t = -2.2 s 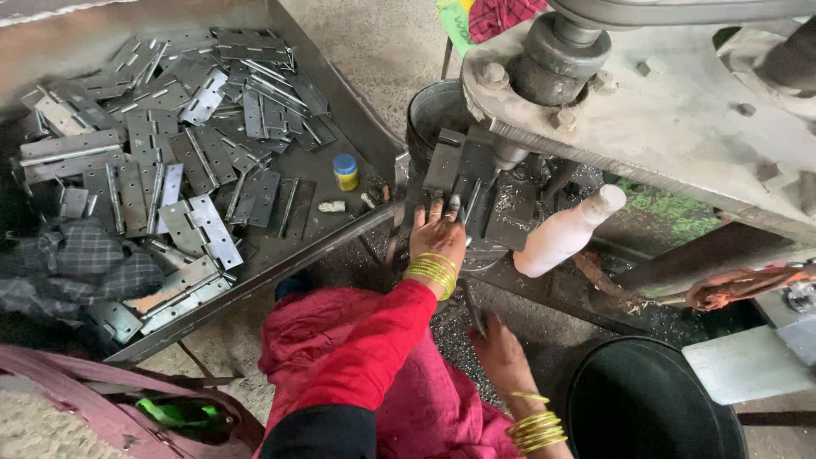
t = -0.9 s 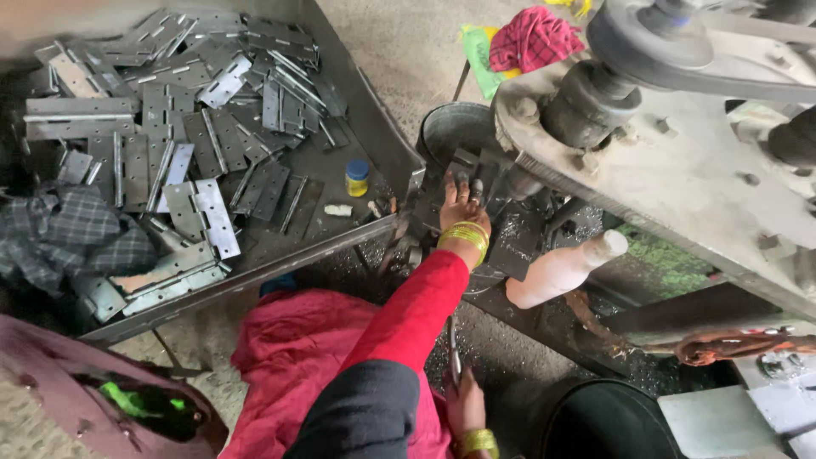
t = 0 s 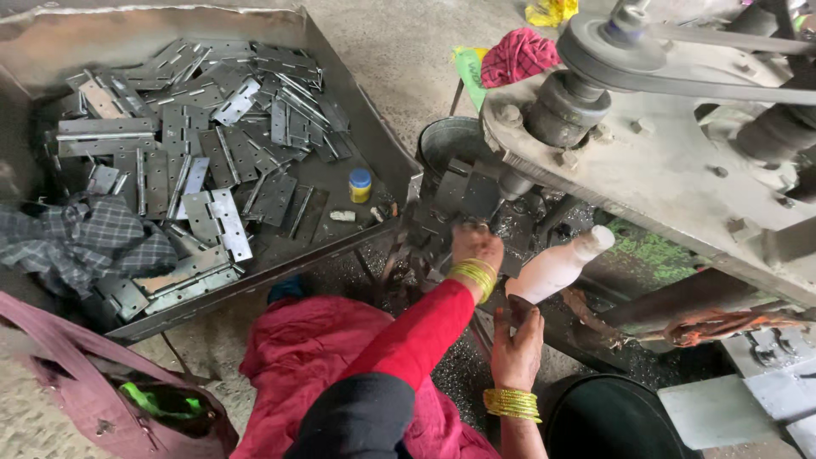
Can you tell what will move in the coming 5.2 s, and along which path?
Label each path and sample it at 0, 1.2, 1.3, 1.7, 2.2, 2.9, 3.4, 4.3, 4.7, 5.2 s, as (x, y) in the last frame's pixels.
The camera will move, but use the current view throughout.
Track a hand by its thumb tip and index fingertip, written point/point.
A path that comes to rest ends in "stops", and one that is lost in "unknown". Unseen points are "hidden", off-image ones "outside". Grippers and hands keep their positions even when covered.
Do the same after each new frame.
metal lever handle: (485, 338) (460, 351) (471, 337) (465, 345) (467, 362) (487, 335) (487, 335) (476, 320) (471, 343) (477, 312)
dark steel hinge: (479, 204) (476, 212) (485, 208) (489, 194) (489, 190) hidden hidden hidden hidden hidden
dark steel hinge: (269, 196) (269, 196) (269, 196) (269, 196) (269, 196) (295, 205) (295, 223) (481, 202) (481, 207) (483, 194)
left hand: (489, 242)/(486, 242) (469, 247)/(467, 239) (469, 245)/(466, 237) (472, 230)/(470, 216) (467, 206)/(461, 192) (291, 203)/(289, 202) (305, 228)/(289, 219) (461, 257)/(463, 256) stops
right hand: (500, 312)/(519, 302) (456, 362)/(467, 371) (461, 361)/(471, 369) (457, 364)/(465, 370) (455, 365)/(468, 367) (516, 315)/(535, 306) (505, 321)/(521, 311) (474, 333)/(488, 325) (471, 360)/(481, 361) (472, 335)/(489, 336)

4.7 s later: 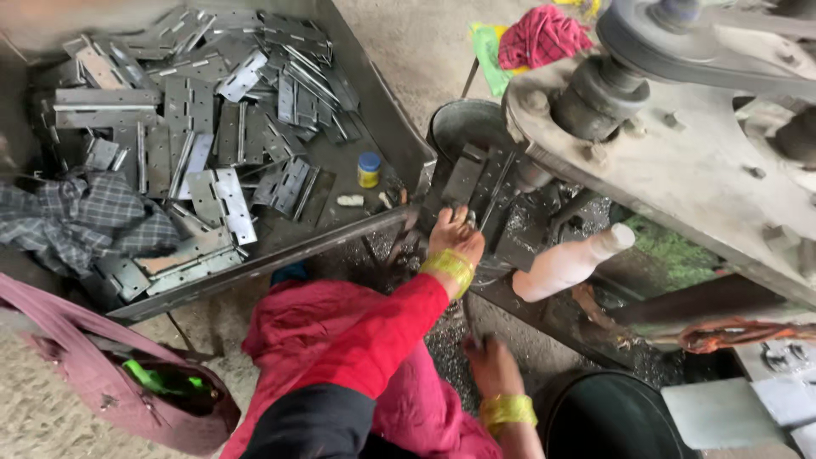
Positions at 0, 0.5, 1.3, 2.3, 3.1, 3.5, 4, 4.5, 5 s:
metal lever handle: (472, 325) (480, 295) (467, 330) (476, 314) (476, 320) (479, 304) (473, 324) (476, 313) (461, 349)
dark steel hinge: (492, 189) (495, 174) (489, 193) (502, 170) (490, 186) (491, 192) (492, 195) (494, 188) (487, 185)
left hand: (470, 241)/(466, 236) (468, 239)/(468, 235) (475, 224)/(471, 213) (493, 192)/(488, 174) (492, 225)/(503, 209) (469, 246)/(467, 240) (468, 238)/(472, 225) (475, 221)/(474, 215) (478, 205)/(470, 188)
right hand: (470, 341)/(480, 343) (474, 318)/(490, 320) (465, 341)/(479, 346) (472, 339)/(483, 342) (496, 293)/(522, 286) (485, 301)/(507, 291) (465, 333)/(479, 339) (465, 339)/(478, 348) (470, 348)/(482, 349)

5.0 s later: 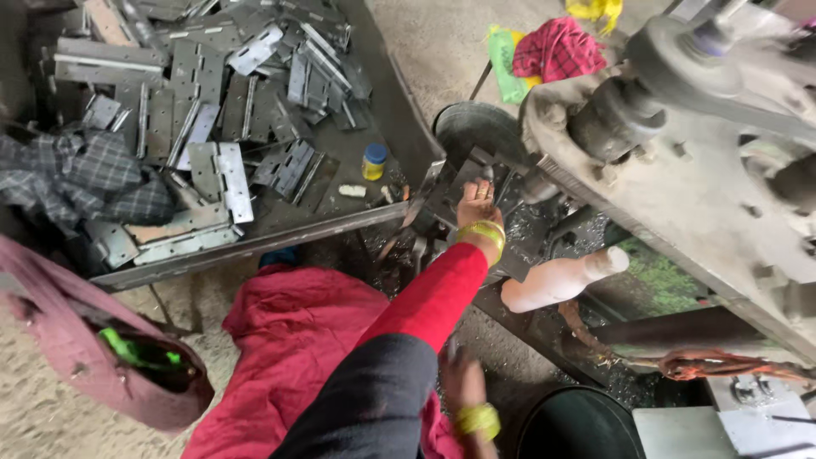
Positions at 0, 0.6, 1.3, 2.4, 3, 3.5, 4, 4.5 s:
metal lever handle: (453, 347) hidden hidden hidden hidden (477, 304) (486, 308) (464, 331)
bluish steel hinge: (288, 168) (323, 165) (265, 175) (460, 270) (478, 290) (508, 198) stops
left hand: (489, 207)/(483, 190) (343, 210)/(336, 209) (276, 199)/(268, 197) (465, 273)/(468, 249) (450, 307)/(474, 284) (472, 271)/(494, 237) (481, 242)/(480, 220) (478, 240)/(475, 225)
right hand: (461, 346)/(472, 349) (533, 321)/(570, 313) (480, 301)/(507, 286) (466, 310)/(466, 281) (495, 311)/(477, 298) (475, 319)/(483, 307) (475, 319)/(480, 304) (448, 339)/(457, 342)

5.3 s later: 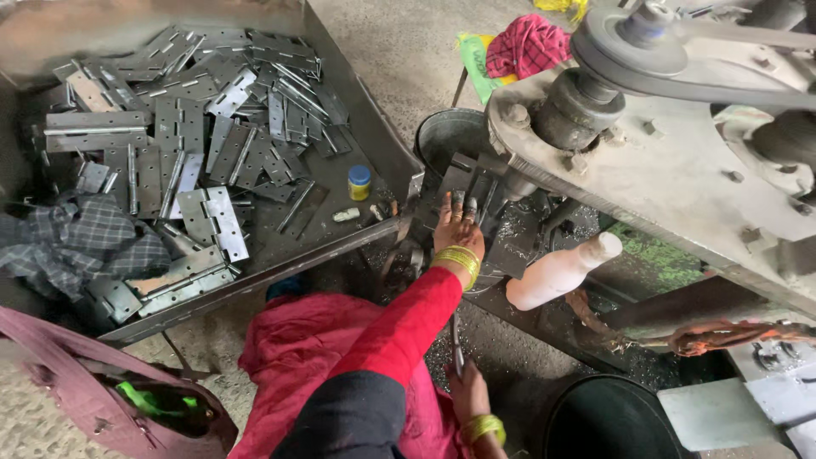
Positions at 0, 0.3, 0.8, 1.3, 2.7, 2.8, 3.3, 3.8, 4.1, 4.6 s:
metal lever handle: (458, 353) (463, 329) (478, 335) (478, 335) (470, 351) (475, 337) (473, 334) (462, 357) (480, 340) (483, 339)
bluish steel hinge: (486, 200) (481, 191) (467, 218) (502, 211) (490, 217) (486, 212) (493, 197) (493, 190) hidden hidden
left hand: (473, 226)/(471, 203) (472, 220)/(468, 204) (459, 263)/(453, 225) (512, 234)/(515, 216) (466, 243)/(462, 240) (471, 247)/(465, 245) (476, 237)/(471, 228) (476, 210)/(466, 197) (453, 227)/(452, 211) (315, 230)/(289, 207)
right hand: (456, 357)/(465, 360) (454, 356)/(463, 362) (488, 311)/(516, 300) (509, 302)/(521, 294) (463, 354)/(475, 363) (463, 357)/(473, 364) (462, 357)/(471, 360) (462, 353)/(471, 358) (483, 352)/(501, 334) (502, 314)/(524, 307)

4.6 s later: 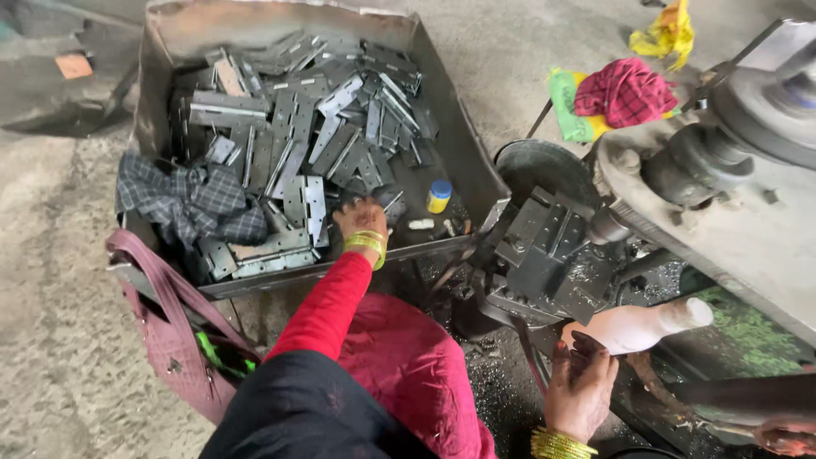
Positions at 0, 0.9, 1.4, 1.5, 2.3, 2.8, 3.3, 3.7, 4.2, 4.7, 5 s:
metal lever handle: (533, 361) (524, 347) (523, 340) (523, 341) (508, 366) (511, 367) (491, 374) (526, 360) (526, 360) (496, 372) (512, 356)
dark steel hinge: (386, 208) (553, 269) (563, 227) (564, 224) (562, 219) (559, 234) (553, 216) (544, 247) (561, 233) (555, 233) (555, 239)
left hand: (386, 228)/(368, 203) (517, 293)/(515, 274) (519, 288)/(519, 272) (526, 271)/(529, 255) (540, 270)/(541, 248) (539, 261)/(540, 243) (534, 241)/(534, 224) (513, 267)/(524, 246) (546, 262)/(544, 251) (530, 271)/(525, 269) (525, 268)/(525, 263)
right hand: (557, 340)/(580, 339) (526, 340)/(547, 333) (520, 341)/(534, 330) (520, 349)/(532, 336) (502, 377)/(510, 389) (496, 385)/(501, 390) (491, 381)/(500, 387) (547, 335)/(572, 327) (542, 342)/(559, 333) (485, 380)/(493, 389) (496, 384)/(506, 395)

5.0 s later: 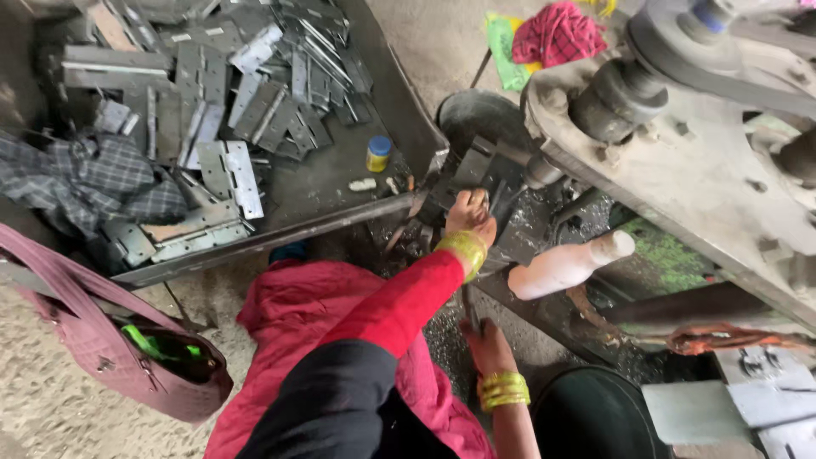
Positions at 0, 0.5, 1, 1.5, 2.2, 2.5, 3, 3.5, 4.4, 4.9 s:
metal lever handle: (472, 312) (461, 329) (456, 339) (479, 326) (479, 326) (473, 305) (465, 327) (463, 325) (466, 322) (468, 312)
dark steel hinge: (498, 194) (507, 180) (493, 174) hidden hidden hidden hidden hidden hidden hidden
shiny steel hinge: (229, 179) (229, 179) (229, 179) (204, 186) (473, 186) (496, 186) (502, 187) (504, 184) (495, 183) (492, 189)
left hand: (477, 224)/(477, 219) (484, 214)/(481, 197) (487, 192)/(482, 179) (248, 186)/(224, 167) (477, 217)/(481, 198) (481, 250)/(469, 244) (480, 232)/(479, 224) (479, 234)/(475, 229) (480, 218)/(478, 208) (468, 229)/(480, 195)
right hand: (458, 341)/(470, 349) (458, 340)/(466, 348) (452, 342)/(464, 342) (516, 303)/(537, 299) (496, 297)/(511, 293) (481, 297)/(497, 288) (453, 339)/(464, 340) (457, 331)/(466, 336) (459, 338)/(465, 344) (481, 314)/(507, 304)

